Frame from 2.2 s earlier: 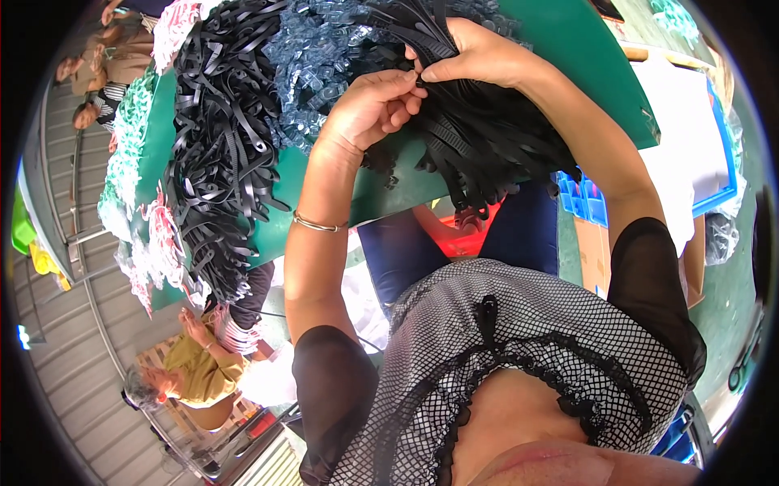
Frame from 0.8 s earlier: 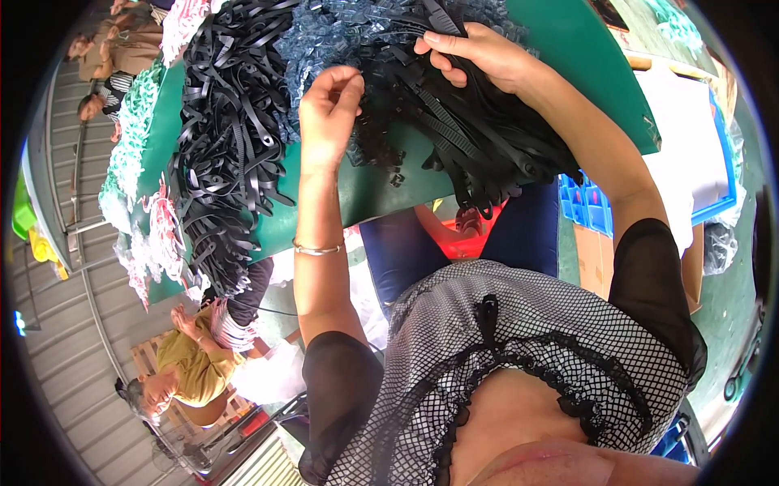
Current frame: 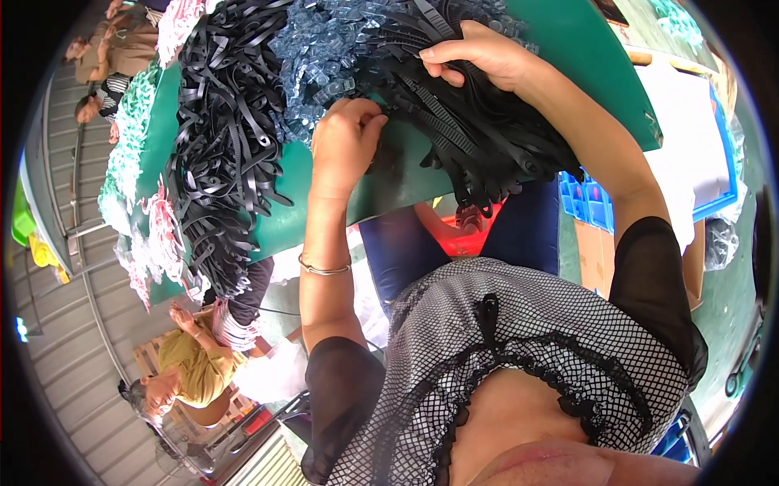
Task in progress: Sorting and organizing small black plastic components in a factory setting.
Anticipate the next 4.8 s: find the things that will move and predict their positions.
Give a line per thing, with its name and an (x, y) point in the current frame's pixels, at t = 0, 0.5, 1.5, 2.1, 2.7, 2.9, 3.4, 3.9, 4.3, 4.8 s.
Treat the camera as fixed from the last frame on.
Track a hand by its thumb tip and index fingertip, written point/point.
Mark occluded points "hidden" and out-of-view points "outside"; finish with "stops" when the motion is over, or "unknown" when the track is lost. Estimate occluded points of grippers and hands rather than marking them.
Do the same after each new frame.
black ribbed strap: (411, 55) (408, 62) (409, 71) (411, 71) hidden hidden hidden hidden hidden hidden
small black buckle: hidden (366, 93) (393, 73) (400, 71) hidden hidden hidden hidden hidden hidden
left hand: (380, 122)/(376, 115) (365, 94)/(365, 88) (398, 84)/(387, 69) (399, 79)/(394, 62) (415, 73)/(419, 56) (380, 77)/(379, 69) (362, 78)/(370, 81) (332, 119)/(344, 111) (346, 90)/(350, 85) (360, 96)/(363, 90)
right hand: (426, 58)/(439, 68) (421, 66)/(423, 67) (419, 75)/(426, 74) (422, 74)/(429, 73) (419, 81)/(430, 82) (394, 90)/(403, 88) (377, 79)/(401, 79) (361, 78)/(385, 65) (362, 81)/(379, 63) (358, 69)/(369, 48)

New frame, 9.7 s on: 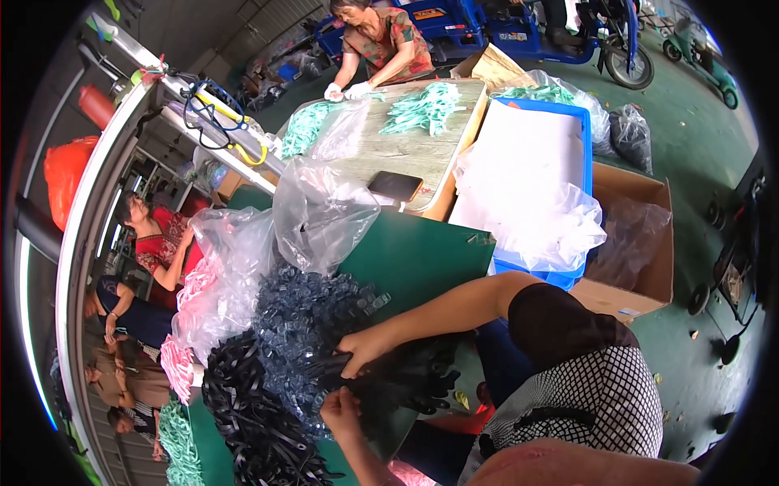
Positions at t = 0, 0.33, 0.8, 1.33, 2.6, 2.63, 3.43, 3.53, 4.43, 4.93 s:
bunch of black straps: (333, 363) (331, 361) (335, 353) (330, 362) (338, 337) (336, 342) (336, 347) (335, 348) (342, 362) (335, 348)
left hand: (345, 389)/(350, 394) (339, 402)/(332, 400) (344, 423)/(337, 418) (350, 420)/(346, 416) (344, 381)/(338, 378) (344, 382)/(337, 379) (335, 388)/(326, 389) (337, 387)/(328, 388) (342, 378)/(348, 380) (338, 389)/(345, 392)
right hand: (345, 377)/(347, 375) (344, 377)/(351, 375) (342, 370)/(357, 364) (344, 379)/(358, 373) (345, 365)/(358, 360) (344, 367)/(355, 361) (343, 368)/(354, 364) (343, 368)/(353, 364) (354, 380)/(352, 371) (340, 367)/(349, 365)

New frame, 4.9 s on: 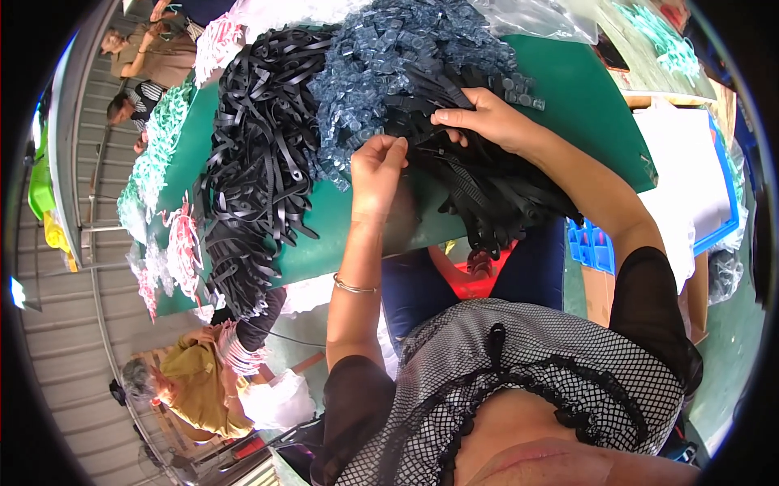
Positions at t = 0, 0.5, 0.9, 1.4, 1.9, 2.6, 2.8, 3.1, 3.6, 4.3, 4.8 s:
bunch of black straps: (448, 95) (454, 88) (453, 92) (450, 102) (447, 103) (447, 104) (441, 108) (441, 113) (442, 107) (451, 91) (454, 88)
black ribbed strap: hidden (422, 105) (419, 115) (419, 131) (421, 131) (421, 133) (424, 136) (432, 140) (420, 135) hidden hidden
small black buckle: hidden hidden (402, 164) (392, 135) (397, 138) (406, 135) (414, 136) hidden hidden hidden hidden
left hand: (403, 139)/(406, 148) (388, 164)/(383, 156) (399, 171)/(396, 166) (380, 137)/(397, 142) (385, 137)/(401, 142) (392, 134)/(405, 133) (408, 135)/(410, 141) (428, 133)/(433, 138) (403, 130)/(411, 142) (375, 133)/(368, 131) (396, 172)/(394, 164)
right hand: (436, 118)/(442, 125) (445, 115)/(443, 122) (442, 117)/(440, 121) (439, 132)/(440, 128) (439, 132)/(440, 129) (437, 134)/(438, 131) (436, 137)/(435, 130) (438, 143)/(434, 129) (439, 134)/(438, 131) (443, 117)/(433, 113) (442, 112)/(443, 110)

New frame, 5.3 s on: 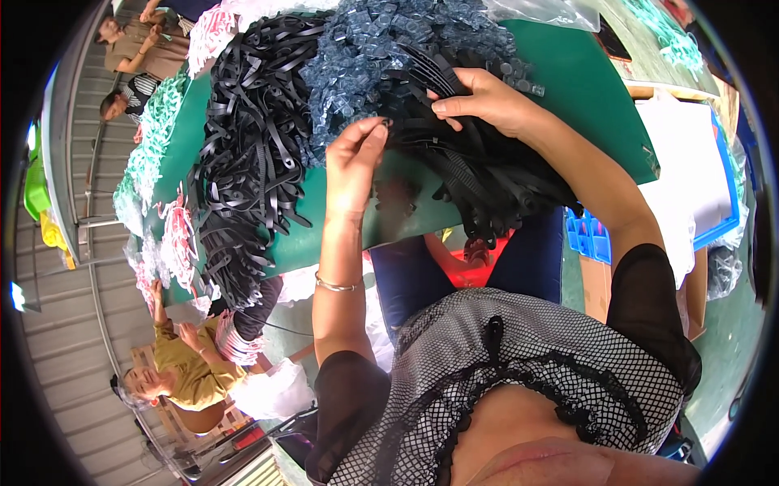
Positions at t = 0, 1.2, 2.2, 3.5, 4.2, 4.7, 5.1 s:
bunch of black straps: (443, 78) (437, 94) (440, 74) (445, 82) (443, 85) (433, 102) (434, 98)
black ribbed strap: (421, 106) (426, 124) hidden hidden hidden hidden hidden
black ribbed strap: hidden hidden hidden (412, 112) (419, 117) (422, 126) (416, 124)
small black buckle: hidden hidden (377, 147) (387, 112) (409, 120) hidden hidden
left hand: (383, 129)/(388, 127) (419, 111)/(423, 125) (371, 152)/(368, 142) (375, 119)/(379, 107) (393, 118)/(397, 114) (416, 116)/(423, 125) (399, 114)/(406, 125)
right hand: (435, 106)/(434, 101) (432, 127)/(435, 119) (438, 95)/(448, 106) (431, 110)/(439, 110) (431, 111)/(433, 109) (432, 131)/(430, 117) (431, 126)/(433, 120)

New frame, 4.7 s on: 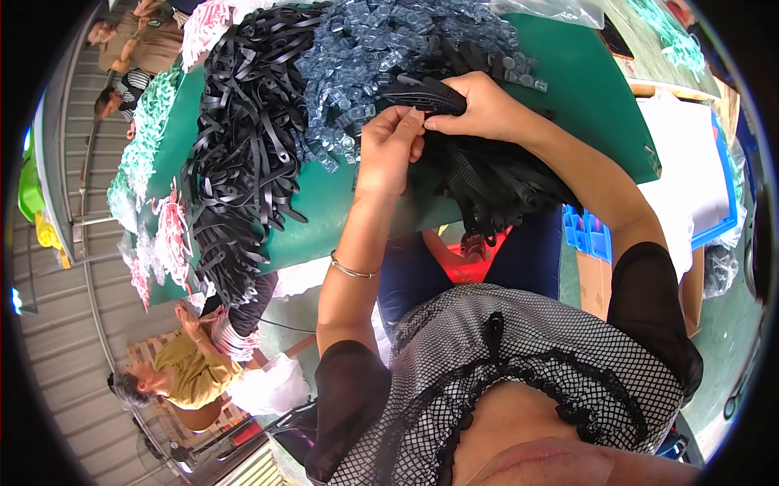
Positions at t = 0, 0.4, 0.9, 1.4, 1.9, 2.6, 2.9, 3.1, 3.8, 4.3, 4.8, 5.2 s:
bunch of black straps: (436, 95) (437, 91) (438, 86) (441, 68) (447, 67) (443, 81) (446, 79) (445, 76) (447, 71) (447, 70) (437, 86) (439, 76)
black ribbed strap: (424, 119) (418, 117) (414, 114) (404, 104) hidden hidden hidden hidden hidden hidden hidden hidden
black ribbed strap: hidden hidden hidden hidden hidden (417, 118) (417, 115) (417, 111) (420, 103) (421, 101) (425, 116) (417, 107)
small black buckle: hidden hidden hidden hidden (380, 146) (383, 130) (398, 119) (401, 110) (407, 105) (414, 103) hidden hidden
left hand: (418, 109)/(425, 118) (400, 106)/(407, 117) (390, 104)/(398, 114) (371, 101)/(372, 105) (378, 154)/(374, 145) (380, 138)/(376, 128) (396, 124)/(388, 111) (404, 119)/(390, 99) (407, 114)/(397, 93) (414, 109)/(401, 91) (421, 103)/(426, 119) (395, 103)/(403, 119)
right hand: (434, 124)/(432, 110) (433, 120)/(435, 112) (432, 115)/(433, 112) (434, 89)/(427, 85) (434, 90)/(428, 85) (433, 114)/(428, 100) (434, 113)/(428, 98) (434, 108)/(430, 96) (436, 100)/(435, 94) (433, 99)/(433, 91) (433, 120)/(433, 109) (433, 101)/(437, 104)

